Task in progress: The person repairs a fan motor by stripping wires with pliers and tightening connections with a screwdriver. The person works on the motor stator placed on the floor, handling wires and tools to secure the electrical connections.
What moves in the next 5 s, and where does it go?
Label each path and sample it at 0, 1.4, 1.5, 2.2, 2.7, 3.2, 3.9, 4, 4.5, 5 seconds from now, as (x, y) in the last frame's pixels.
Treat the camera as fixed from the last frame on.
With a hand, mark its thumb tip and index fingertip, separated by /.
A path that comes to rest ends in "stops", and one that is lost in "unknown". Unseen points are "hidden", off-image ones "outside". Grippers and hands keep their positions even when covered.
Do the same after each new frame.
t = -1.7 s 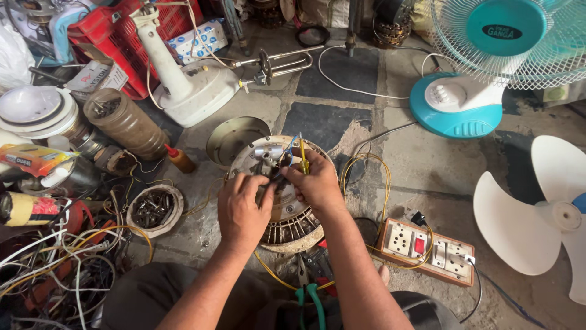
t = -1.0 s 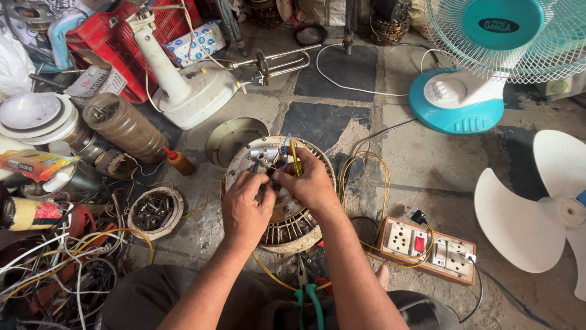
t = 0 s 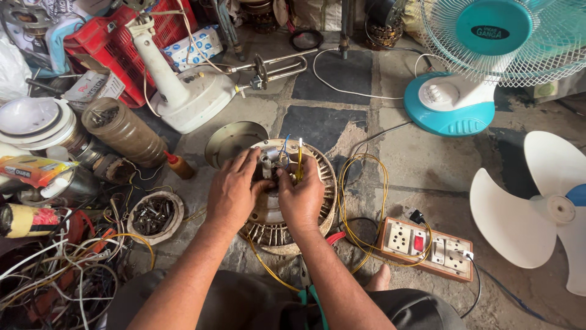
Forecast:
yellow tester screwdriver: (299, 162) (299, 164) (299, 164) (299, 166) (299, 167) (295, 163) (295, 169) (294, 169) (299, 164) (335, 190)
left hand: (265, 182)/(255, 147) (266, 184)/(255, 147) (266, 184)/(255, 146) (264, 185)/(254, 147) (267, 180)/(254, 147) (270, 161)/(265, 142) (269, 162)/(265, 144) (270, 162)/(264, 144) (271, 160)/(266, 146) (256, 161)/(264, 166)
right hand: (281, 170)/(293, 160) (279, 175)/(291, 162) (278, 173)/(291, 161) (277, 174)/(289, 165) (279, 174)/(293, 164) (278, 178)/(294, 155) (277, 175)/(293, 157) (277, 175)/(294, 158) (280, 173)/(288, 159) (316, 197)/(330, 193)

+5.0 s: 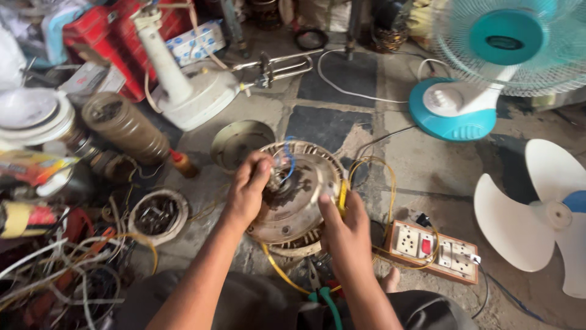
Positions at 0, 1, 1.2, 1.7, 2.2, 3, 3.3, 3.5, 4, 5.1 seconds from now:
yellow tester screwdriver: (343, 194) (344, 241) (290, 211) (260, 208) (251, 212) (250, 219) (246, 215) (247, 216) (250, 213) (282, 193)
round ceiling fan motor: (288, 202) (272, 245) (267, 248) (269, 248) (267, 251) (273, 251) (272, 249) (272, 246) (273, 242) (284, 249)
left hand: (269, 163)/(275, 169) (260, 189)/(271, 198) (261, 187)/(275, 194) (259, 188)/(280, 187) (256, 192)/(280, 186) (267, 197)/(280, 195) (266, 196)/(280, 194) (264, 193)/(279, 189) (264, 187)/(281, 188) (277, 194)/(284, 194)
right hand: (326, 201)/(337, 197) (310, 248)/(315, 238) (283, 218)/(279, 202) (272, 214)/(252, 205) (263, 208)/(243, 207) (265, 216)/(252, 212) (260, 216)/(239, 210) (258, 218)/(250, 210) (261, 220)/(251, 207) (284, 219)/(284, 201)

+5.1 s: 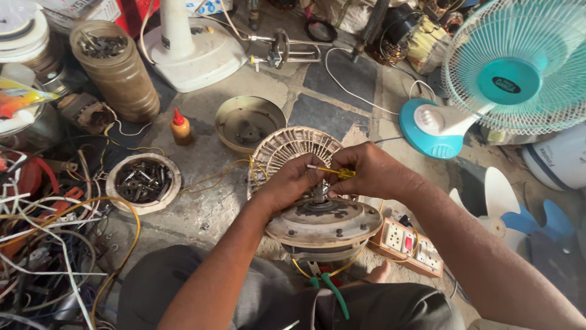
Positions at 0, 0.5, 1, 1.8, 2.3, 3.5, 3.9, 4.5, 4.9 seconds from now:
yellow tester screwdriver: (334, 171) (336, 170) (340, 169) (336, 169) (365, 181) (338, 186) (333, 182) (324, 175) (323, 175)
round ceiling fan motor: (323, 225) (325, 221) (324, 222) (322, 215) (319, 213) (316, 214) (317, 211) stops
left hand: (322, 172)/(325, 173) (323, 168)/(326, 170) (327, 168)/(330, 173) (318, 161)/(321, 168) (319, 158)/(319, 172) (322, 159)/(322, 173) (318, 156)/(321, 166) stops
right hand: (333, 196)/(333, 179) (333, 193)/(336, 178) (334, 194)/(340, 177) (331, 189)/(329, 177) (362, 192)/(355, 175) (351, 197)/(340, 182) (338, 191)/(335, 181) (343, 180)/(332, 171) (344, 179)/(331, 171)

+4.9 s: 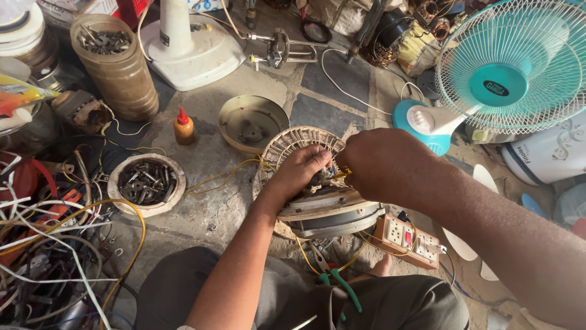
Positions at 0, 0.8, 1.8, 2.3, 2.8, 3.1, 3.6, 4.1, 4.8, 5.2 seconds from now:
yellow tester screwdriver: (341, 174) hidden hidden hidden hidden hidden hidden (410, 195) (390, 234) (411, 202)
round ceiling fan motor: (328, 206) (328, 207) (329, 207) (336, 211) (338, 214) (336, 219) (332, 213) (334, 217) (338, 223) (342, 217)
left hand: (328, 154)/(327, 167) (326, 157)/(332, 160) (328, 159)/(332, 161) (335, 163)/(339, 160) (342, 161)/(342, 164) (344, 164)/(343, 167) (338, 159)/(341, 164) (336, 164)/(338, 171) (347, 171)/(346, 176) (349, 169)/(347, 175)
right hand: (362, 178)/(348, 170) (355, 180)/(352, 177) (353, 179)/(354, 176) (361, 185)/(358, 180) (370, 194)/(369, 193) (367, 199)/(353, 188) (368, 203)/(367, 195) (398, 197)/(393, 203) (395, 218)/(381, 229) (405, 202)/(396, 219)

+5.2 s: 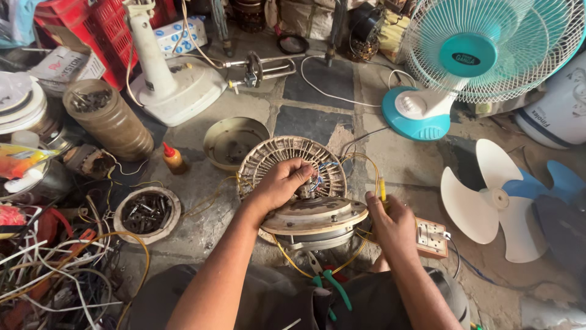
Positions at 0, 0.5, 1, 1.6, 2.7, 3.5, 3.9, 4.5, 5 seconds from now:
yellow tester screwdriver: (382, 192) (343, 189) (343, 149) (321, 168) (307, 185) (328, 192) (330, 190) (328, 191) (320, 187)
right hand: (374, 193)/(371, 212) (335, 197)/(332, 184) (329, 161)/(336, 148) (315, 182)/(320, 175) (313, 197)/(314, 187) (326, 199)/(324, 190) (325, 196)/(323, 187) (324, 198)/(320, 187) (322, 194)/(329, 194)

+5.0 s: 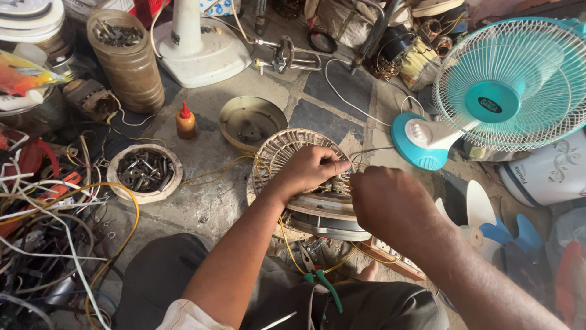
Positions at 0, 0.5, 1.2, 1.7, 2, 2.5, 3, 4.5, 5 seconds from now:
yellow tester screwdriver: (362, 185) (353, 181) (365, 167) (350, 173) (350, 176) (353, 175) (352, 175) (348, 175) (353, 171)
right hand: (362, 193)/(366, 194) (370, 189)/(367, 185) (372, 178)/(378, 173) (348, 188)/(351, 179) (344, 190)/(348, 183) (344, 190)/(347, 182) (349, 189)/(352, 180) (336, 188)/(339, 182) (343, 186)/(345, 184)

